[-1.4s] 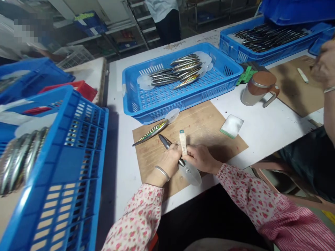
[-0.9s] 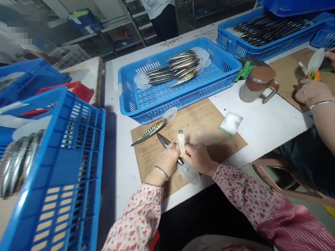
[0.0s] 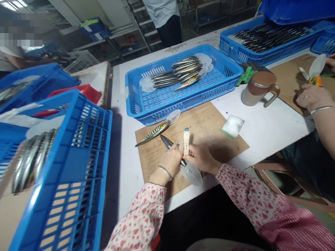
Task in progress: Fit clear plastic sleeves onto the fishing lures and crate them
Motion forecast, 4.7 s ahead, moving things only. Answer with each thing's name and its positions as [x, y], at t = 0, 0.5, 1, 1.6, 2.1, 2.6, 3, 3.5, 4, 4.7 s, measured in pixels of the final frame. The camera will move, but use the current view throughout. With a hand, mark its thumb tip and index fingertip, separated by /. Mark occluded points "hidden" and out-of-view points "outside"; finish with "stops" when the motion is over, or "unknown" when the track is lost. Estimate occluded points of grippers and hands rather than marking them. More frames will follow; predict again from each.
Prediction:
cream craft knife with teal end: [186, 142] [189, 139] [186, 140] [193, 139] [203, 161] [206, 164] [205, 168] stops
right hand: [186, 155]/[187, 154] [186, 153]/[187, 154] [185, 156]/[187, 154] [188, 150]/[190, 154] [192, 159]/[192, 162] [190, 162]/[191, 162] [192, 161]/[192, 163] [192, 162]/[190, 162] [193, 164]/[192, 165] [192, 161]/[191, 162]

